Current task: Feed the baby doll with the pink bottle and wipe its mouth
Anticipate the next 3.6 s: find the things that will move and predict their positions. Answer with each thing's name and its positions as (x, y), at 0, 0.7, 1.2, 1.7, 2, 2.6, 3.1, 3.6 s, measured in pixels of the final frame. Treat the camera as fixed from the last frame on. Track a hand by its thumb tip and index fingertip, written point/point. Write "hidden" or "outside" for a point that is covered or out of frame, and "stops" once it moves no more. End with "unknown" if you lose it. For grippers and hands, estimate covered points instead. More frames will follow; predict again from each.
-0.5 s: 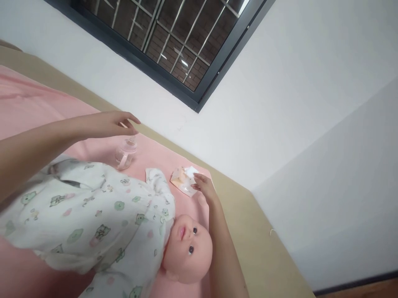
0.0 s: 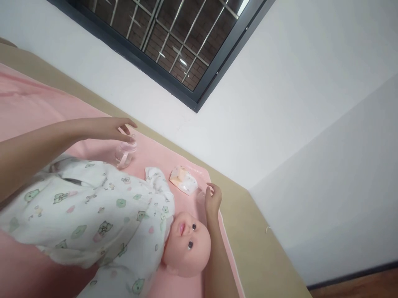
pink baby bottle: (126, 153) (127, 152) (128, 152) (128, 152) (127, 152) (126, 152) (137, 146) (153, 155)
small white wipe: hidden hidden hidden (200, 168) (186, 168) (182, 169) stops
clear bottle cap: (200, 195) (200, 195) (200, 195) (200, 195) (200, 195) (200, 195) (213, 192) (185, 147)
left hand: (136, 140)/(135, 128) (123, 157)/(134, 139) (118, 156)/(135, 143) (122, 156)/(135, 145) (121, 155)/(134, 144) (121, 156)/(133, 148) (139, 151)/(151, 136) (153, 165)/(171, 142)
right hand: (209, 189)/(207, 184) (199, 180)/(193, 178) (191, 181)/(192, 179) (202, 171)/(204, 169) (190, 171)/(192, 166) (204, 191)/(208, 185) (208, 190)/(216, 186) (179, 155)/(192, 141)

